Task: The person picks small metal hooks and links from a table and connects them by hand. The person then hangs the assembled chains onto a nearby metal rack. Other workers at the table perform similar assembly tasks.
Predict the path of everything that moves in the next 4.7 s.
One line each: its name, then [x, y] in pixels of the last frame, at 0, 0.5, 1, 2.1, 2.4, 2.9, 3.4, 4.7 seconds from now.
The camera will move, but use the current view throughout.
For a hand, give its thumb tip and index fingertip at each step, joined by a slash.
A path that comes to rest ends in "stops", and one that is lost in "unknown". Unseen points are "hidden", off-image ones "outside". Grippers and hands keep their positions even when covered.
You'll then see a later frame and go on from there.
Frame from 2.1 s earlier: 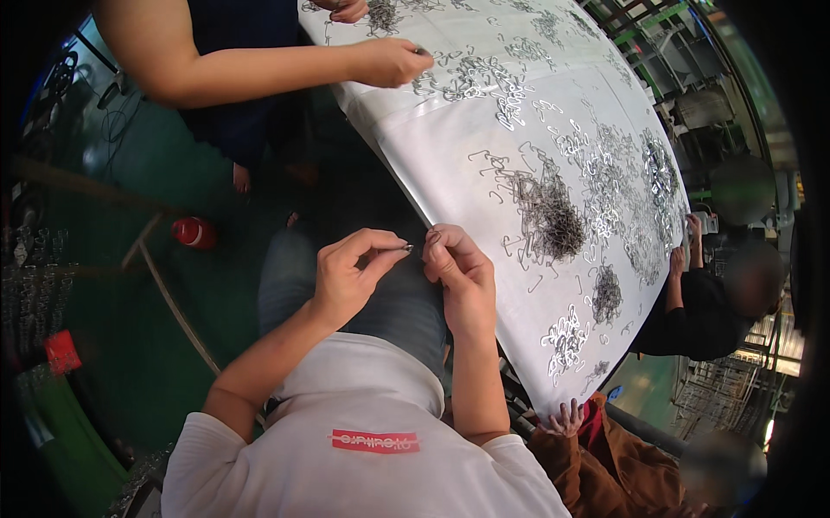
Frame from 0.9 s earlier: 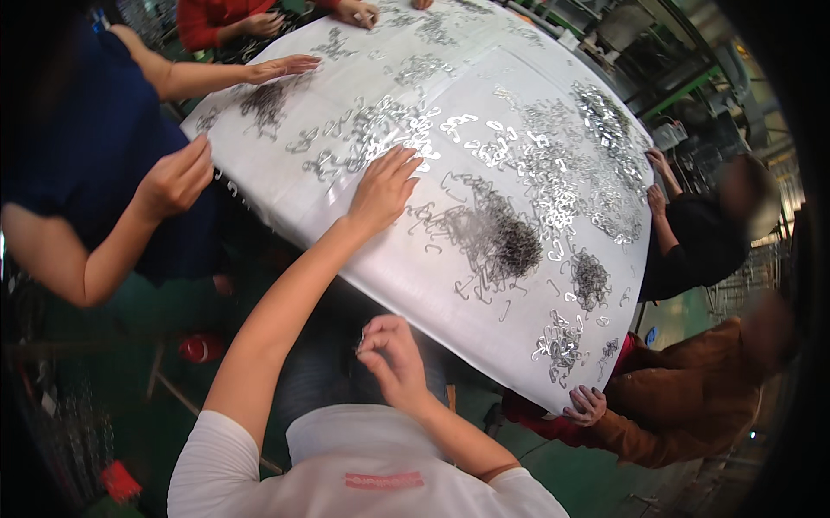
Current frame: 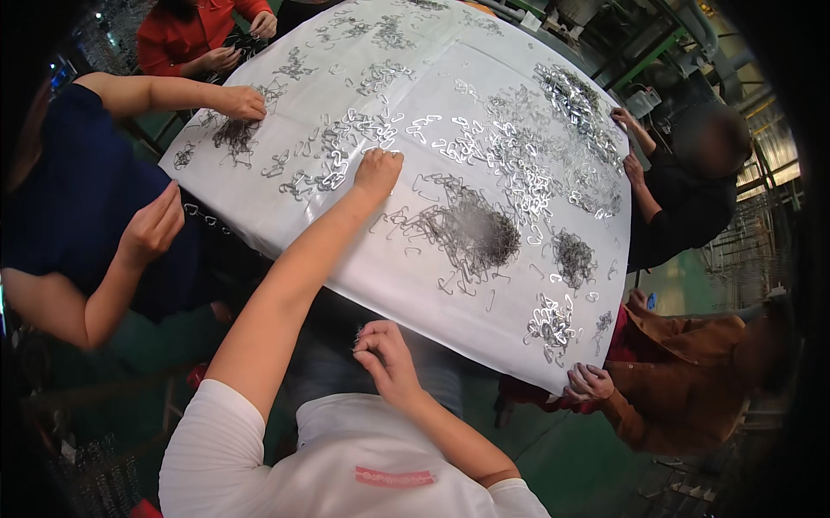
shiny metal link: [396, 153] [351, 296] [356, 337] hidden hidden hidden hidden hidden
thin wire hook: hidden hidden hidden [442, 290] [378, 346] hidden hidden hidden
left hand: [392, 167]/[393, 164] [347, 297]/[346, 291] [352, 344]/[350, 337] [363, 342]/[359, 340] [366, 344]/[363, 342] [360, 333]/[357, 323] [376, 194]/[379, 185] [356, 348]/[357, 341]
right hand: [358, 354]/[359, 350] [366, 348]/[368, 344] [370, 346]/[375, 339] [441, 305]/[440, 303] [383, 340]/[382, 338] [380, 339]/[381, 338] [380, 350]/[381, 347] [505, 268]/[509, 264]

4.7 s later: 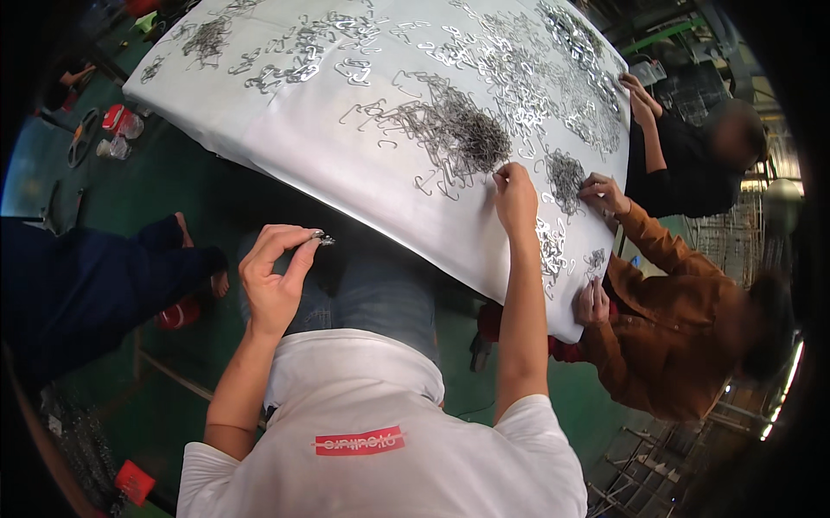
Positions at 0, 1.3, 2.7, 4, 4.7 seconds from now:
long chain of metal hooks: [324, 240] [327, 236] [324, 237] [335, 235] [338, 228]
thin wire hook: hidden hidden hidden [352, 207] [341, 222]
left hand: [312, 243]/[312, 233] [346, 73]/[352, 63] [312, 245]/[314, 233] [326, 245]/[325, 234] [325, 236]/[325, 222]
right hand: [492, 176]/[497, 174] [334, 249]/[338, 241] [357, 231]/[359, 219] [366, 216]/[360, 208] [340, 222]/[342, 220]

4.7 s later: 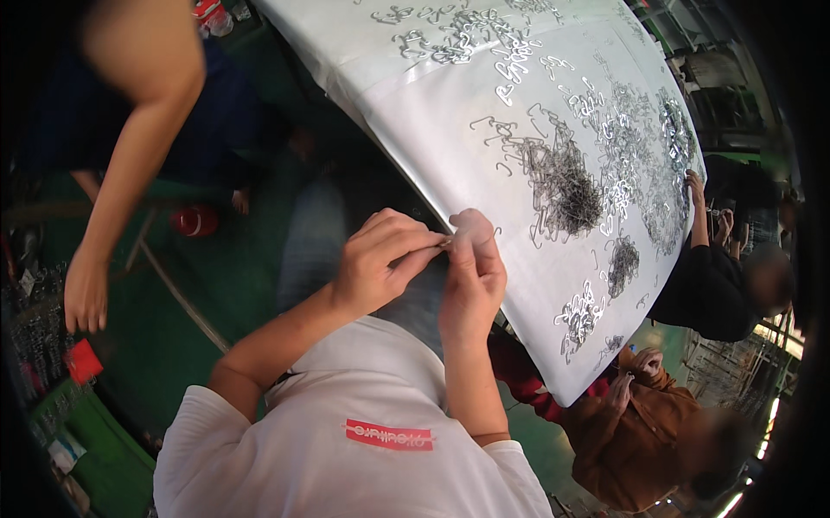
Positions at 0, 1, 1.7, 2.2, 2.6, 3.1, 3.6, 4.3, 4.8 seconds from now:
thin wire hook: hidden hidden hidden [485, 114] [478, 237] [478, 240] hidden hidden hidden
left hand: [425, 241]/[438, 231] [503, 118]/[500, 111] [441, 233]/[451, 221] [436, 234]/[447, 222] [438, 239]/[447, 225] [441, 214]/[449, 199] [497, 98]/[505, 95] [441, 237]/[455, 228] [428, 247]/[445, 238]
right hand: [453, 238]/[454, 236] [439, 248]/[443, 245] [493, 191]/[495, 186] [483, 118]/[488, 113] [490, 227]/[488, 223] [475, 241]/[480, 238] [450, 258]/[454, 253] [436, 251]/[440, 245] [536, 121]/[540, 125]

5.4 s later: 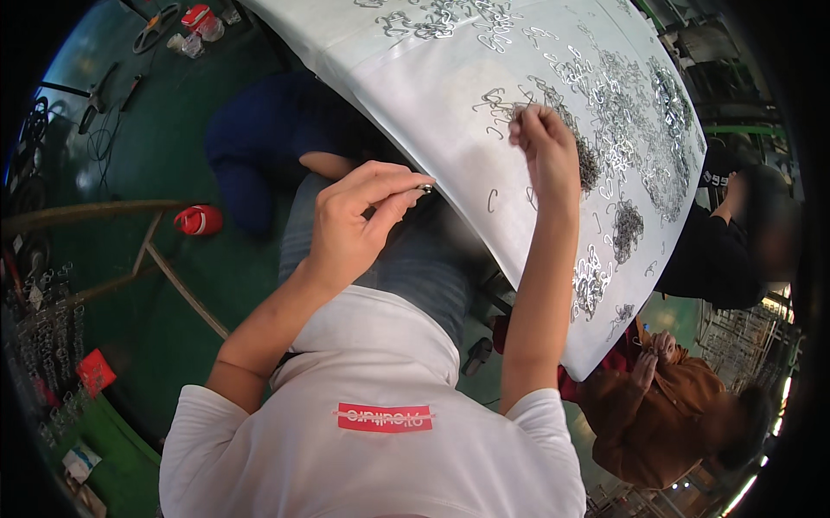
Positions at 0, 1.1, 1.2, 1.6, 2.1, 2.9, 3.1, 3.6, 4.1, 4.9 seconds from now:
long chain of metal hooks: [427, 189] [438, 222] [440, 221] [398, 228] [417, 211] [415, 187] [408, 187] [394, 181] [383, 150] [290, 127]
left hand: [408, 193]/[425, 177] [418, 227]/[421, 215] [418, 216]/[423, 202] [454, 48]/[457, 41] [480, 45]/[481, 39] [405, 187]/[415, 174] [398, 188]/[409, 174] [381, 187]/[391, 170] [369, 161]/[376, 142] [283, 159]/[269, 136]
right hand: [525, 109]/[518, 112] [448, 217]/[449, 214] [450, 221]/[450, 219] [418, 243]/[421, 240] [413, 230]/[413, 227] [410, 200]/[417, 196] [406, 201]/[413, 193] [509, 106]/[508, 103] [508, 85]/[505, 84] [294, 108]/[297, 104]

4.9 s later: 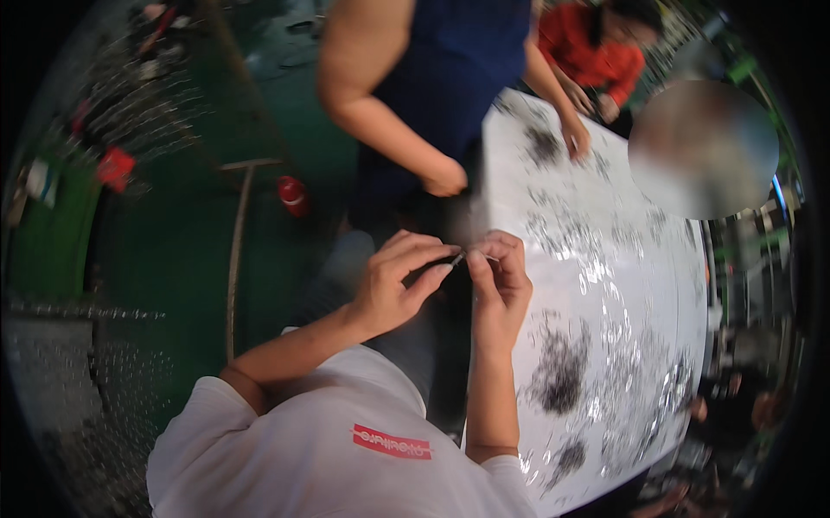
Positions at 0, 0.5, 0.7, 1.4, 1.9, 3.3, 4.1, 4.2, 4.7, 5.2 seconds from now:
long chain of metal hooks: [459, 256] [272, 170] [173, 150] [95, 77] [72, 82] [139, 166] [135, 172] [131, 172] [131, 172] hidden
left hand: [439, 265]/[446, 248] [311, 274]/[315, 271] [298, 279]/[302, 277] [251, 284]/[255, 279] [237, 279]/[242, 277] [187, 233]/[185, 229] [174, 194]/[166, 195] [171, 195]/[166, 196] [171, 204]/[170, 206] [185, 202]/[184, 201]
right hand: [471, 253]/[472, 251] [300, 78]/[300, 73] [187, 25]/[190, 21] unknown

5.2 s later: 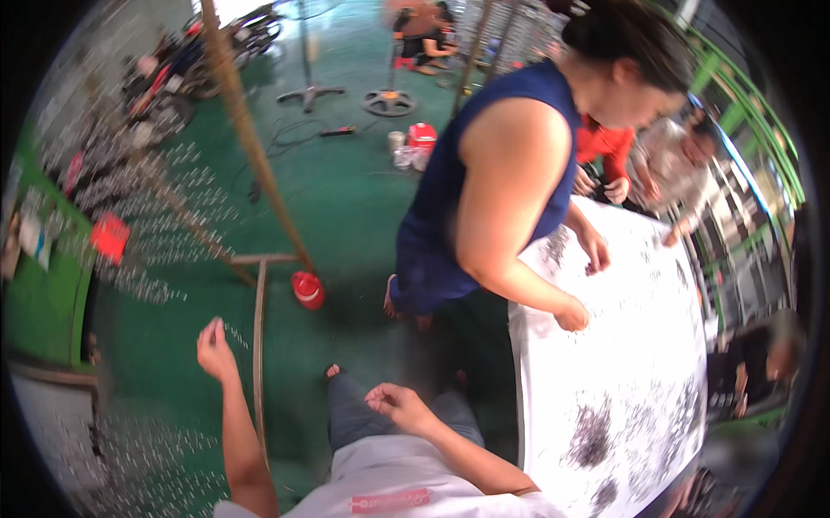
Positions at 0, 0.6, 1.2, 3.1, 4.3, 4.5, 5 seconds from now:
short chain of metal hooks: [233, 334] [409, 342] [483, 347] [504, 415] stops
left hand: [219, 323]/[217, 320] [390, 346]/[390, 341] [475, 348]/[479, 341] [576, 351]/[578, 347] [507, 413]/[513, 406] [502, 420]/[507, 413] [498, 416]/[505, 409]
right hand: [372, 402]/[369, 400] [429, 347]/[432, 342] [481, 355]/[489, 350] [487, 422]/[495, 420] [496, 430]/[503, 430] [496, 427]/[503, 428] [493, 421]/[500, 421]

